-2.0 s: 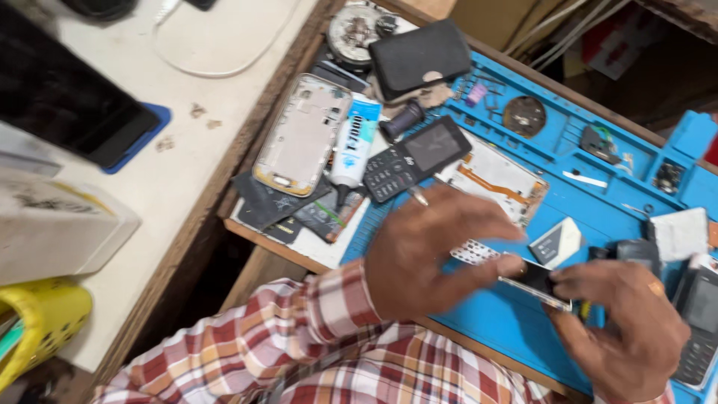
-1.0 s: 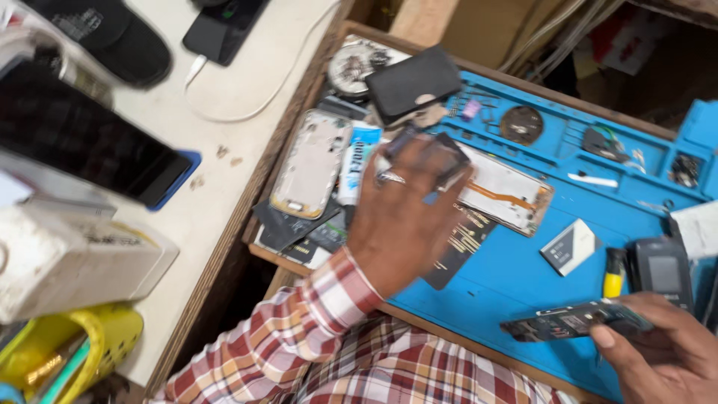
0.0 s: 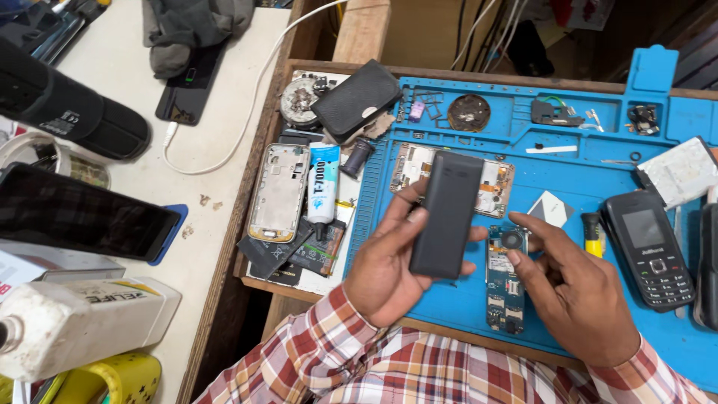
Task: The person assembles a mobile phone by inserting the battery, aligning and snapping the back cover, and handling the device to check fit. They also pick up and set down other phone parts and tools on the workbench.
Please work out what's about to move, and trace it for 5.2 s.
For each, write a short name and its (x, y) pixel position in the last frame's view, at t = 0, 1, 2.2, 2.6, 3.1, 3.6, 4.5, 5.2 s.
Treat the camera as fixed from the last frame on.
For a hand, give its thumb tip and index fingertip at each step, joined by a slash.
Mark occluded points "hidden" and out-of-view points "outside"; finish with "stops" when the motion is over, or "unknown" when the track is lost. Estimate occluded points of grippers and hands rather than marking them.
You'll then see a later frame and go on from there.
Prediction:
black keypad phone body: (445, 215) (476, 250) (477, 253) (447, 249) (440, 247) (433, 252) (421, 247) (404, 234)
black phone back cover: (447, 214) (483, 251) (489, 251) (499, 251) (475, 277) (493, 258) (510, 254) (577, 253)
blue phone circuit board: (505, 278) (486, 273) stops
left hand: (420, 210)/(437, 182) (484, 301)/(474, 196) (482, 277)/(462, 184) (463, 253)/(458, 184) (449, 239)/(459, 191) (453, 246)/(452, 195) (392, 203)/(453, 210) (379, 197)/(438, 188)
right hand: (513, 259)/(517, 216) (475, 310)/(498, 238) (499, 302)/(514, 220) (525, 291)/(537, 214) (517, 279)/(520, 227) (506, 286)/(511, 253) (518, 276)/(529, 251) (594, 263)/(616, 263)

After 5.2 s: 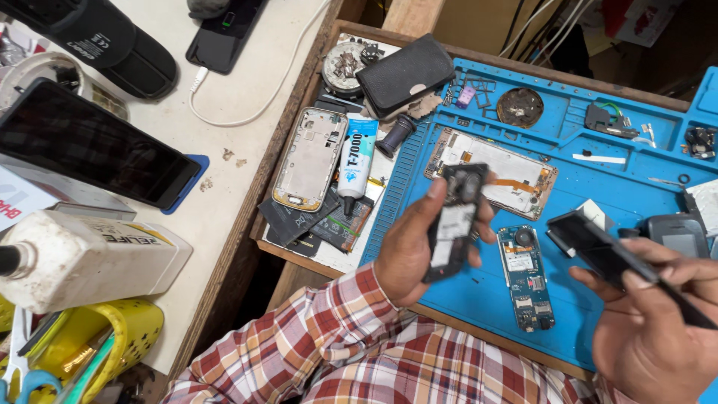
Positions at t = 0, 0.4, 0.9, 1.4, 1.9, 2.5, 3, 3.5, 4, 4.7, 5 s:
black keypad phone body: (454, 222) (446, 215) (499, 276) (488, 269) (479, 252) (468, 243) (465, 250) (479, 263) (529, 286) (547, 290) (562, 295)
black phone back cover: (623, 267) (657, 242) (587, 249) (512, 263) (548, 253) (547, 253) (482, 248) (490, 256) (532, 280) (549, 283) (562, 288)
left hand: (430, 180)/(489, 180) (417, 167)/(477, 167) (496, 231)/(523, 226) (477, 216)/(518, 216) (463, 199)/(519, 210) (447, 193)/(508, 197) (449, 197)/(515, 201) (490, 237)/(509, 181) (529, 310)/(552, 263) (535, 318)/(541, 292) (534, 316)/(532, 292)
right hand: (640, 279)/(664, 283) (696, 283)/(664, 254) (607, 305)/(606, 258) (485, 321)/(516, 267) (593, 317)/(575, 259) (591, 321)/(576, 254) (470, 323)/(487, 270) (460, 325)/(497, 270) (570, 309)/(591, 262) (636, 287)/(611, 271) (601, 298)/(607, 285)

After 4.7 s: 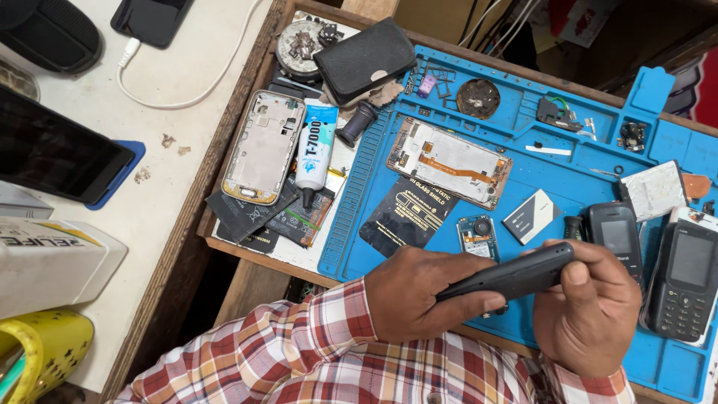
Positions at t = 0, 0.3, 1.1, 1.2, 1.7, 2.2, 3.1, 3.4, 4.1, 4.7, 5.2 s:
black keypad phone body: (505, 278) (519, 283) (497, 260) (501, 263) (504, 265) (505, 254) (497, 263) (498, 267) (494, 272) (484, 268) (488, 297)
black phone back cover: (506, 272) (519, 276) (498, 259) (503, 262) (505, 265) (513, 255) (514, 265) (511, 268) (499, 271) (485, 268) (486, 290)
left hand: (496, 309)/(500, 281) (495, 307)/(492, 282) (471, 245)/(497, 255) (475, 246)/(501, 236) (487, 265)/(503, 238) (493, 291)/(506, 220) (488, 307)/(500, 216) (488, 311)/(504, 220) (485, 284)/(512, 252) (471, 250)/(491, 261) (475, 258)/(499, 285)
right hand: (581, 272)/(559, 257) (552, 284)/(556, 271) (512, 273)/(528, 238) (513, 274)/(526, 243) (511, 281)/(527, 249) (507, 289)/(548, 221) (503, 294)/(542, 242) (501, 293)/(538, 242) (500, 282)/(559, 219) (521, 264)/(513, 253) (524, 295)/(531, 247)

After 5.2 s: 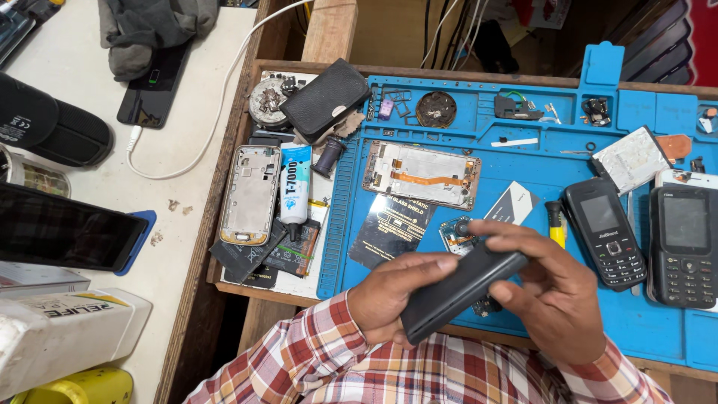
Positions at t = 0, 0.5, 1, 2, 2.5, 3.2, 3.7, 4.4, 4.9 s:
black keypad phone body: (464, 295) (475, 295) (479, 299) (471, 269) (467, 271) (474, 293) (469, 288) (468, 305) (414, 238)
black phone back cover: (461, 288) (474, 285) (478, 292) (471, 265) (468, 268) (475, 290) (466, 282) (466, 294) (415, 237)
left hand: (447, 259)/(478, 281) (424, 273)/(473, 268) (454, 318)/(466, 284) (457, 312)/(448, 273) (471, 314)/(453, 283) (480, 330)/(479, 248) (450, 262)/(487, 272) (450, 308)/(479, 308) (408, 255)/(434, 211)
right hand: (493, 287)/(492, 240) (503, 292)/(512, 267) (499, 307)/(505, 277) (500, 280)/(514, 217) (504, 274)/(497, 238) (530, 266)/(508, 260) (537, 251)/(529, 233) (509, 306)/(506, 275) (487, 315)/(513, 284)

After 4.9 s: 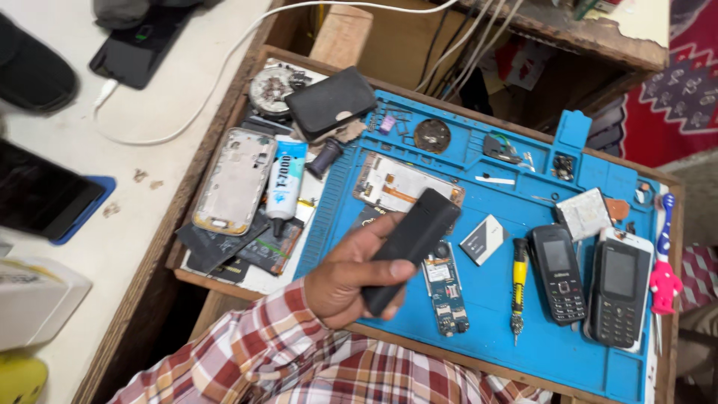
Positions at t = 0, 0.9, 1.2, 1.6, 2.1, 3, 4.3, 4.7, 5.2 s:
black keypad phone body: (411, 251) (411, 265) (409, 282) (449, 299) (465, 318) (462, 309) (441, 287) (436, 293) (438, 307)
black phone back cover: (412, 250) (407, 264) (405, 283) (447, 302) (464, 321) (461, 314) (436, 290) (423, 296) (439, 306)
left hand: (408, 267)/(428, 228) (418, 282)/(435, 265) (422, 305)/(416, 268) (433, 313)/(436, 243) (444, 328)/(453, 297) (439, 318)/(448, 289) (432, 300)/(441, 217) (417, 306)/(439, 215) (442, 329)/(447, 239)
right hand: (469, 333)/(497, 306) (439, 314)/(454, 285) (434, 335)/(453, 298) (469, 330)/(480, 302) (471, 329)/(482, 305) (483, 327)/(491, 307) (453, 316)/(455, 287) (433, 328)/(445, 291) (484, 311)/(461, 279)

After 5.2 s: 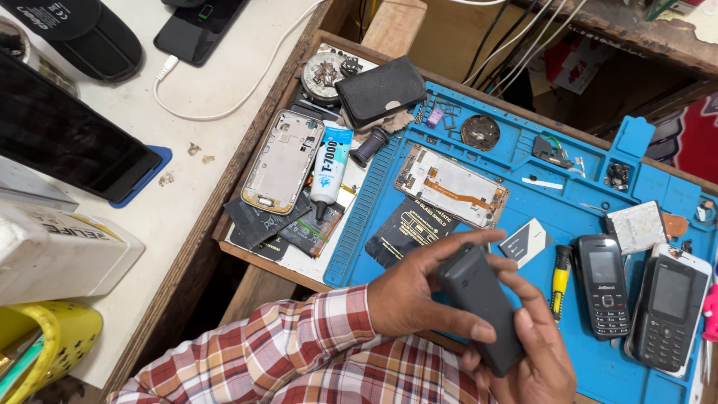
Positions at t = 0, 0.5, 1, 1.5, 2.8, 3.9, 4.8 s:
black keypad phone body: (480, 309) (474, 317) (474, 330) (441, 270) (451, 287) (446, 292) (457, 299)
black phone back cover: (481, 307) (500, 318) (515, 339) (531, 353) (513, 319) (490, 298) (474, 297)
left hand: (489, 331)/(497, 240) (482, 391)/(503, 297) (477, 392)/(496, 301) (447, 220)/(484, 229) (452, 232)/(491, 226) (470, 257)/(477, 231) (475, 281)/(480, 230)
right hand: (528, 319)/(505, 284) (493, 357)/(528, 295) (489, 358)/(523, 307) (596, 314)/(530, 273) (530, 350)/(524, 293) (481, 332)/(500, 310) (458, 339)/(494, 286)

